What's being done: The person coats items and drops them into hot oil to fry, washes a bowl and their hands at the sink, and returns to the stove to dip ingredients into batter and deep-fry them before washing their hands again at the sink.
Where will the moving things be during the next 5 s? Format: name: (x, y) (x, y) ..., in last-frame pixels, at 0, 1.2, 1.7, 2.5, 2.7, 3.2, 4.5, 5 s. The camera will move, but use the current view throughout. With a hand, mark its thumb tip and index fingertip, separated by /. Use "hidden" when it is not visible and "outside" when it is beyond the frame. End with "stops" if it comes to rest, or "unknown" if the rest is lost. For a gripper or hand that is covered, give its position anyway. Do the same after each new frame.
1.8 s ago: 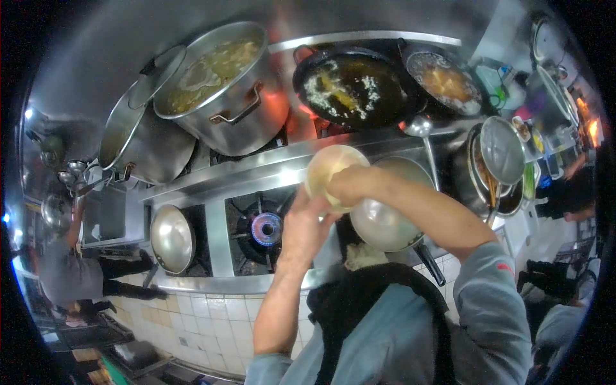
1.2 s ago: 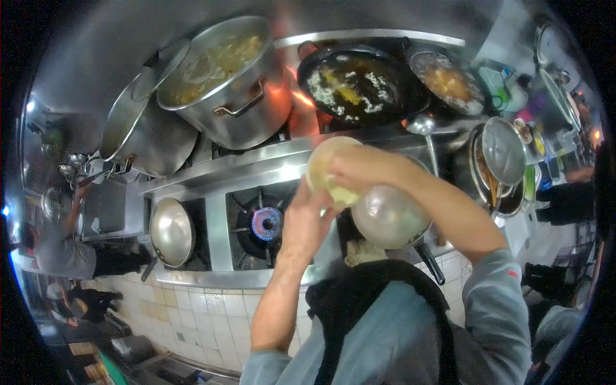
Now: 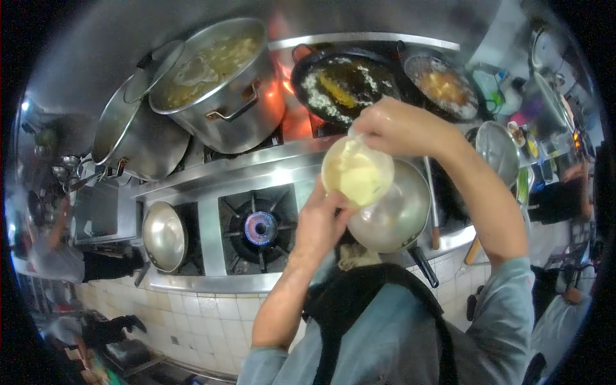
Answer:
translucent plastic batter tub: (358, 171) (394, 188) (399, 190) (401, 216) (403, 215) (391, 194) (366, 153) (355, 163)
battered shrimp: (350, 150) hidden hidden hidden hidden (382, 192) (360, 94) (331, 82)
left hand: (354, 210)/(343, 202) (383, 224)/(378, 217) (389, 228)/(385, 219) (385, 247)/(385, 241) (387, 247)/(389, 240) (382, 229)/(377, 222) (362, 187)/(355, 175) (350, 197)/(340, 190)
right hand: (369, 142)/(365, 139) (382, 217)/(383, 213) (389, 218)/(384, 214) (390, 236)/(387, 230) (391, 236)/(387, 231) (400, 196)/(395, 193) (379, 71)/(377, 69) (339, 64)/(338, 61)

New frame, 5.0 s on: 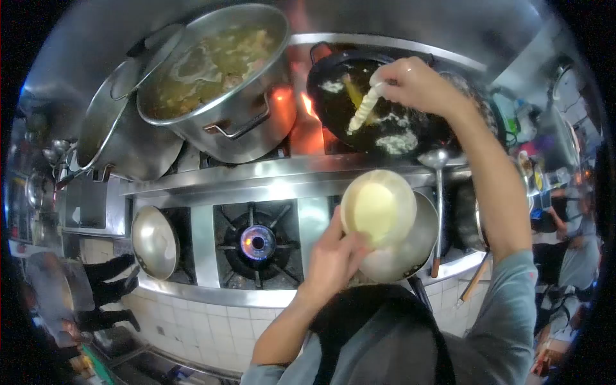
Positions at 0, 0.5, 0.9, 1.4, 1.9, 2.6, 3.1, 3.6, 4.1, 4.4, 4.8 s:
translucent plastic batter tub: (378, 209) (343, 235) (325, 239) (311, 242) (296, 238) (345, 199) (317, 266) stops
pale yellow cloth: (357, 281) (357, 281) (357, 281) (357, 281) (357, 281) (357, 281) (357, 281) (357, 281) (352, 299) (253, 269) (349, 161)
battered shrimp: (366, 108) (361, 115) (364, 117) (370, 117) (342, 108) hidden hidden hidden hidden hidden hidden
left hand: (370, 249)/(361, 242) (336, 273)/(328, 268) (327, 276)/(315, 269) (314, 278)/(301, 274) (300, 274)/(288, 267) (340, 242)/(327, 236) (320, 297)/(312, 295) (327, 305)/(321, 296) (347, 310)/(344, 299) (272, 288)/(258, 278) (343, 181)/(344, 162)
right hand: (380, 88)/(378, 82) (370, 101)/(367, 96) (376, 102)/(374, 96) (378, 100)/(378, 95) (326, 81)/(325, 68) (354, 159)/(346, 142) (327, 277)/(323, 273) (326, 270)/(321, 266) (322, 269)/(317, 267) (328, 269)/(320, 263) (342, 268)/(334, 261)

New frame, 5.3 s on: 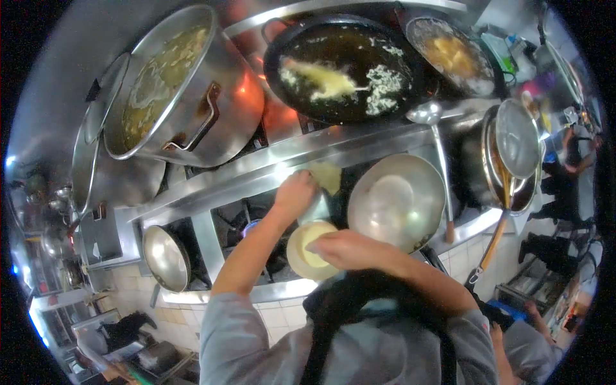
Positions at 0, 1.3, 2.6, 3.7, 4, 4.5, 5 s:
pale yellow cloth: (322, 177) (299, 184) stops
wooden chopsticks: hidden hidden (319, 78) (355, 58) (359, 64) (354, 61) hidden
battered shrimp: (321, 78) (321, 78) (321, 78) (346, 74) (354, 69) (371, 67) (367, 90)
left hand: (309, 193)/(312, 185) (515, 214)/(523, 208) (295, 68)/(293, 68) (336, 41)/(333, 40) (340, 46)/(337, 46) (336, 48)/(334, 45) (311, 43)/(310, 42)
right hand: (322, 255)/(317, 253) (349, 260)/(336, 249) (327, 263)/(316, 259) (333, 253)/(323, 249) (328, 258)/(319, 255) (328, 256)/(317, 251) (326, 253)/(317, 248)

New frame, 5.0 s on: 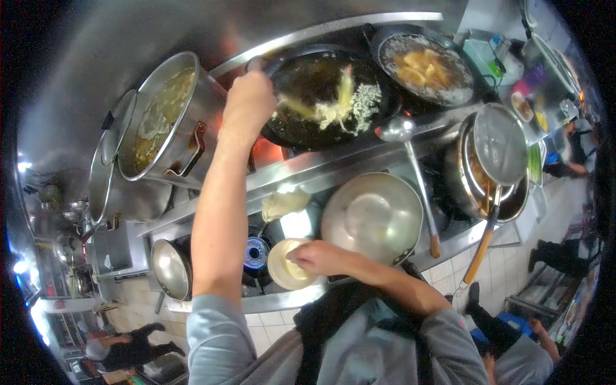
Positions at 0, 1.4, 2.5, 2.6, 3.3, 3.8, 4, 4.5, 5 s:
translucent plastic batter tub: (294, 264) (294, 264) (294, 264) (294, 264) (294, 264) (306, 255) (305, 256) (298, 260) (291, 262)
wooden chopsticks: hidden (305, 87) (484, 191) (484, 189) hidden hidden hidden hidden hidden
battered shrimp: (296, 107) (321, 97) (333, 103) stops
left hand: (267, 86)/(267, 84) (291, 66)/(290, 62) (466, 190)/(477, 170) (463, 194)/(476, 165) (266, 292)/(261, 280) (266, 297)/(259, 285) (266, 296)/(257, 283) (273, 295)/(263, 284) (287, 290)/(281, 286)
right hand: (295, 263)/(288, 259) (302, 259)/(294, 254) (331, 257)/(318, 239) (326, 262)/(315, 242) (288, 263)/(285, 260) (306, 269)/(307, 266) (302, 265)/(301, 263) (298, 270)/(300, 268) (294, 278)/(294, 275)

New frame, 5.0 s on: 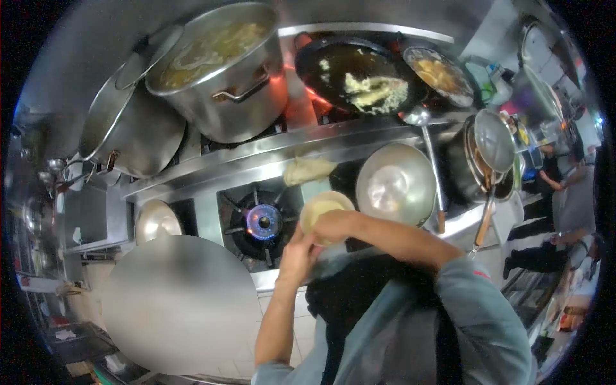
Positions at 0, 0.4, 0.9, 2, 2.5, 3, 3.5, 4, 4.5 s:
translucent plastic batter tub: (327, 218) (332, 184) (338, 122) (330, 164) (304, 201) (302, 194) (317, 194) (327, 215) (332, 224)
battered shrimp: hidden hidden (336, 107) (335, 60) (330, 79) (329, 75) (335, 74) stops
left hand: (322, 249)/(318, 243) (334, 219)/(325, 214) (341, 155)/(329, 149) (336, 195)/(323, 191) (313, 229)/(303, 223) (312, 220)/(300, 216) (320, 220)/(312, 215) (328, 243)/(323, 239) (296, 207)/(295, 191)
right hand: (323, 240)/(321, 239) (336, 200)/(336, 198) (356, 88)/(353, 88) (347, 31)/(340, 27) (334, 56)/(330, 55) (331, 45)/(330, 47) (347, 33)/(342, 33) (334, 225)/(330, 224) (334, 237)/(333, 235)

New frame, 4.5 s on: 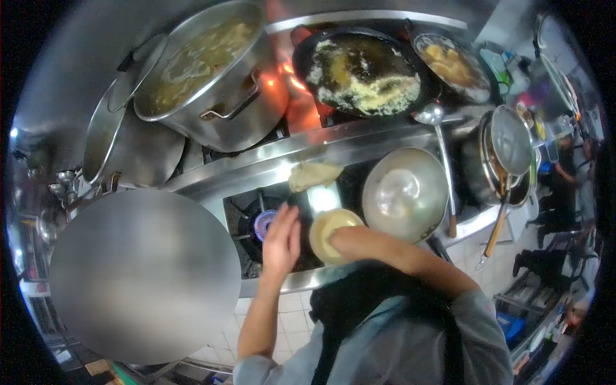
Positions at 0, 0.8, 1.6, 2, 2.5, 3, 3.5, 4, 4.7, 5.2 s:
pale yellow cloth: (314, 175) (313, 110) hidden hidden hidden (328, 183) stops
wooden chopsticks: hidden hidden (514, 169) (514, 173) (514, 135) (436, 79) (360, 48) hidden hidden hidden
battered shrimp: (381, 86) (381, 86) (381, 86) (381, 86) (381, 86) (381, 86) (381, 86) (381, 86) (381, 86) (370, 77)
battered shrimp: (339, 68) (339, 68) (339, 68) (339, 68) (339, 68) (339, 68) (350, 65) (355, 60) (386, 47) (386, 47)
left hand: (297, 226)/(295, 210) (313, 120)/(312, 104) (462, 167)/(470, 148) (503, 175)/(510, 164) (499, 141)/(496, 139) (337, 36)/(335, 34) (348, 44)/(343, 40) (349, 47)/(344, 43) (347, 52)/(345, 51) (353, 69)/(351, 70)
right hand: (339, 250)/(338, 248) (337, 250)/(334, 248) (318, 251)/(311, 246) (330, 234)/(323, 231) (337, 247)/(334, 247) (342, 247)/(339, 245) (344, 246)/(336, 243) (345, 241)/(340, 240) (347, 244)/(346, 243) (347, 243)/(347, 242)

